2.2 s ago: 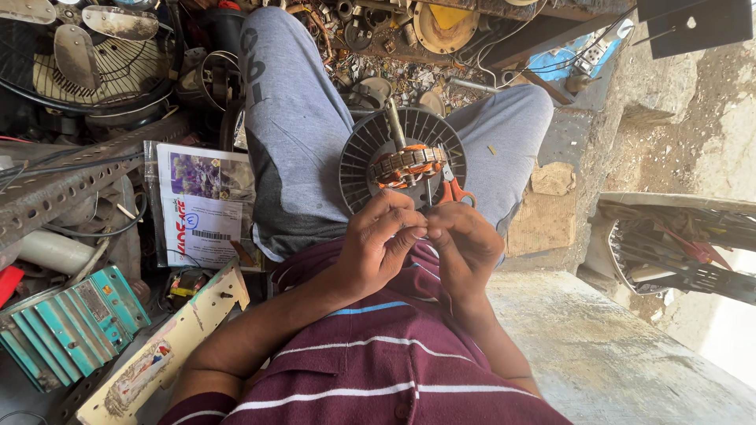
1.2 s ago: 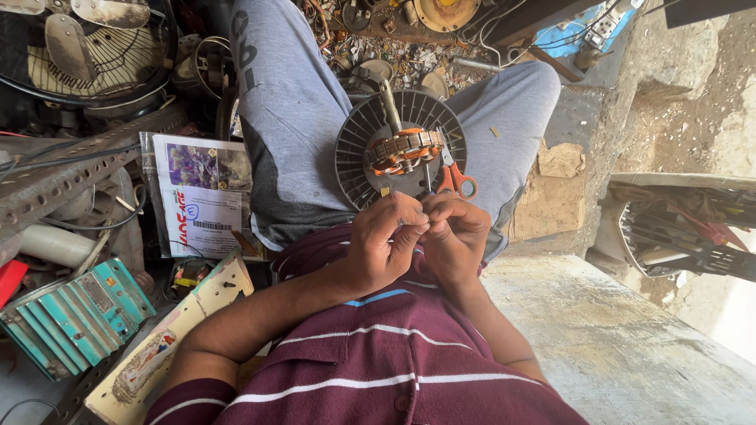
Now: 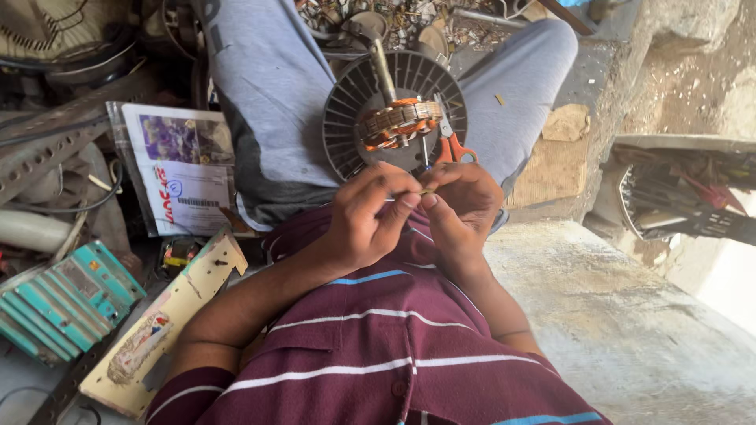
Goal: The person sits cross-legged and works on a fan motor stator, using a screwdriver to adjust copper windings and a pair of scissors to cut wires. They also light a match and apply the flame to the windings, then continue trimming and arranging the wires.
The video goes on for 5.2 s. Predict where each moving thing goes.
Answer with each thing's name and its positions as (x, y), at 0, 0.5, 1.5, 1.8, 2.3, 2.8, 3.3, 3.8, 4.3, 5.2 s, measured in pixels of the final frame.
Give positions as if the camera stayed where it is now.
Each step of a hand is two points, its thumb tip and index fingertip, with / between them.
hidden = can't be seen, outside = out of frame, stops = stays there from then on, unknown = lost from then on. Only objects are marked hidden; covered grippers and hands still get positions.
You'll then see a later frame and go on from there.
fan motor stator with copper windings and shaft: (399, 122) (399, 122) (399, 122) (399, 122) (393, 129) (394, 128) (396, 129) (390, 161) stops
small yellowish insulation strip: (423, 191) (418, 195) (417, 191) (425, 178) (423, 120) (417, 117) (416, 116) hidden hidden hidden
left hand: (415, 195)/(411, 190) (417, 194)/(411, 188) (415, 190)/(409, 185) (425, 179)/(419, 162) (408, 121)/(400, 74) (410, 117)/(402, 79) (404, 119)/(399, 83) (399, 138)/(372, 90) (400, 143)/(369, 96) (401, 145)/(376, 104)
right hand: (429, 197)/(441, 182) (420, 201)/(422, 195) (421, 201)/(425, 195) (430, 187)/(431, 179) (425, 127)/(435, 118) (421, 118)/(427, 115) (427, 120)/(423, 111) (408, 135)/(421, 124) (391, 125)/(395, 108) (412, 120)/(413, 92)

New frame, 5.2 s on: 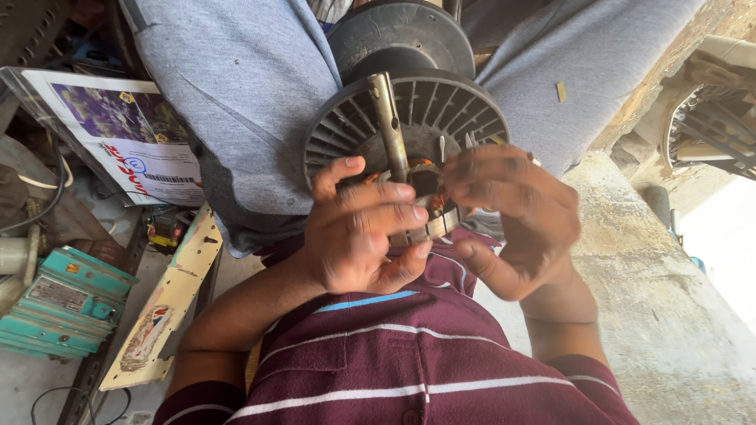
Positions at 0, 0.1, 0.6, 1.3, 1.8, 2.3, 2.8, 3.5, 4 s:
fan motor stator with copper windings and shaft: (409, 209) (414, 211) (425, 215) (444, 248) (427, 220) (413, 213) stops
left hand: (427, 245)/(399, 226) (430, 244)/(399, 220) (467, 249)/(419, 197) (469, 310)/(422, 230) (442, 293)/(416, 224) (379, 317)/(316, 264) (168, 217)/(66, 154) outside unknown
right hand: (450, 237)/(458, 194) (458, 241)/(461, 198) (518, 273)/(487, 186) (595, 404)/(556, 271) (535, 367)/(506, 251) (566, 294)/(559, 228) (545, 183)/(558, 167) outside outside

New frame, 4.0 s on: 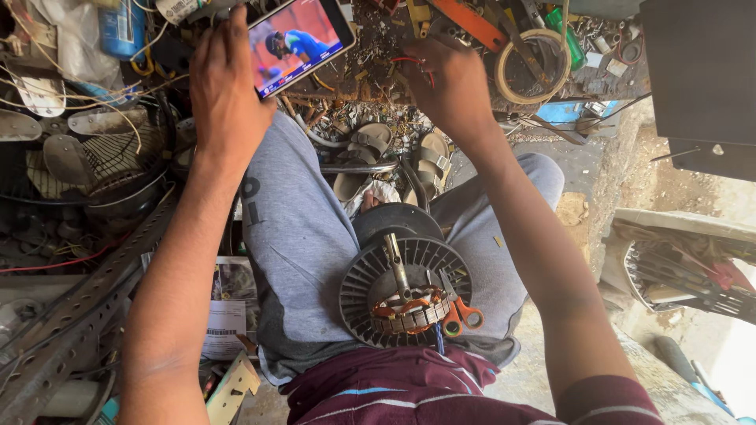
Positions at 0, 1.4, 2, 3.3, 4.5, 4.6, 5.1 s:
small yellowish insulation strip: hidden (502, 256) (433, 401) outside outside outside outside
left hand: (273, 94)/(235, 2) (282, 98)/(249, 30) (398, 420)/(392, 411) outside outside outside outside
right hand: (410, 70)/(408, 47) (508, 237)/(510, 232) (455, 389)/(456, 385) outside outside/(437, 423) outside outside

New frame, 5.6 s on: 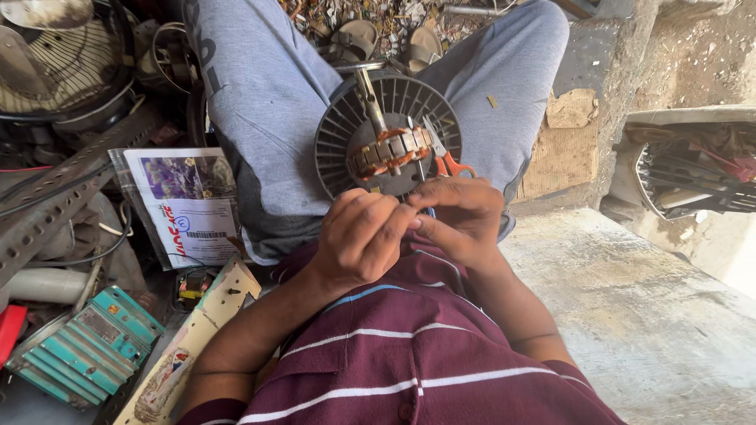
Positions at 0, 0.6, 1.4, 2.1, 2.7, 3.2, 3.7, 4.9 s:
small yellowish insulation strip: (411, 207) (399, 157) (391, 155) (391, 156) (394, 158) (392, 158) hidden (390, 159)
left hand: (404, 209)/(411, 200) (392, 160)/(375, 129) (386, 162)/(377, 124) (383, 160)/(377, 126) (381, 161)/(376, 129) (386, 161)/(378, 129) (388, 163)/(379, 134) (396, 165)/(381, 136)
right hand: (415, 218)/(418, 200) (406, 155)/(410, 155) (397, 154)/(393, 151) (396, 155)/(391, 155) (398, 162)/(390, 158) (399, 154)/(392, 156) (429, 154)/(420, 159) (397, 161)/(396, 159)

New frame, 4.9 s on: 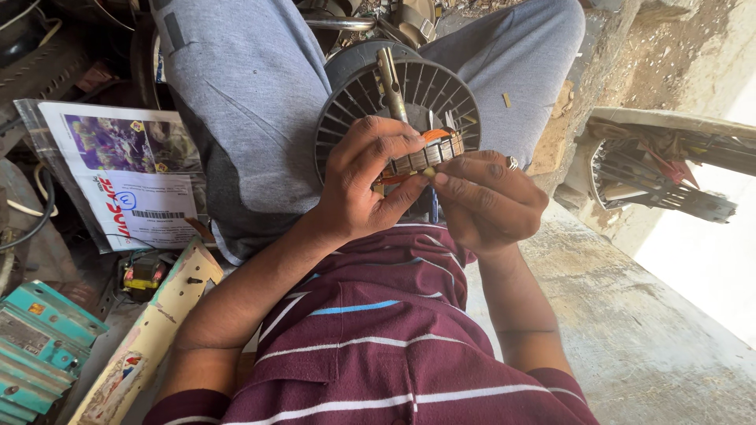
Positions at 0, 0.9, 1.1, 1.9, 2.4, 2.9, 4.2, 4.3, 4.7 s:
fan motor stator with copper windings and shaft: (419, 155) (415, 149) (412, 152) (420, 152) (431, 148) (432, 143) (431, 150) (425, 152) (421, 163)
blue-handled screwdriver: (433, 201) (433, 201) (433, 201) (433, 201) (473, 201) (529, 195) (542, 205) (524, 203) (432, 198)
left hand: (431, 177)/(421, 144) (419, 171)/(417, 138) (416, 171)/(416, 140) (424, 187)/(432, 182) (432, 174)/(427, 175) (429, 171)/(423, 173) (431, 177)/(420, 176) (430, 178)/(421, 175) (425, 182)/(409, 167)
right hand: (434, 175)/(439, 175) (428, 164)/(425, 166) (421, 164)/(424, 166) (461, 183)/(464, 169) (474, 234)/(478, 227) (565, 210)/(566, 195) (542, 257)/(547, 228) (515, 231)/(518, 213) (418, 220)/(427, 200)

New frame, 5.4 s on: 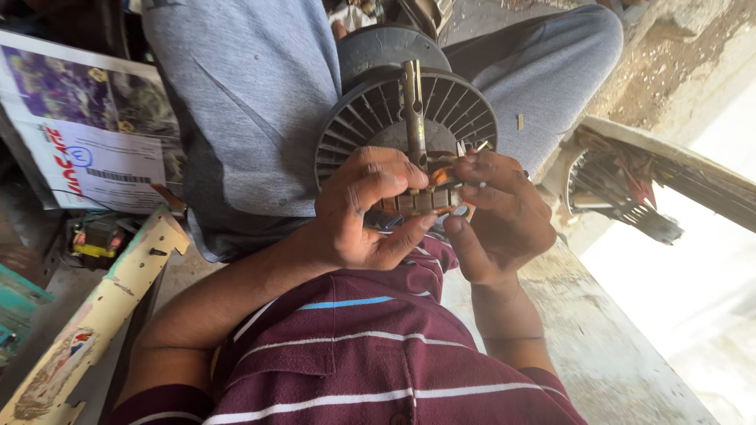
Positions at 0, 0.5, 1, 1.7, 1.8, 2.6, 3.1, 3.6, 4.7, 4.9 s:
fan motor stator with copper windings and shaft: (419, 191) (418, 179) (420, 169) (430, 198) (435, 194) (435, 192) (437, 176) (437, 167) (441, 170) (442, 172)
blue-handled screwdriver: hidden hidden hidden hidden hidden hidden (527, 301) (513, 296) (506, 312) (500, 298)
left hand: (433, 215)/(402, 182) (429, 216)/(407, 176) (425, 221)/(392, 195) (454, 274)/(425, 119) (455, 268)/(445, 186) (434, 231)/(461, 251) (433, 197)/(465, 237) (432, 190)/(468, 230) (439, 193)/(468, 227) (442, 201)/(470, 230)
right hand: (446, 218)/(462, 190) (441, 210)/(456, 190) (440, 211)/(443, 189) (480, 223)/(481, 188) (484, 227)/(489, 201) (448, 245)/(445, 233) (503, 274)/(538, 282) (489, 262)/(519, 282) (481, 269)/(514, 297) (479, 260)/(507, 290)

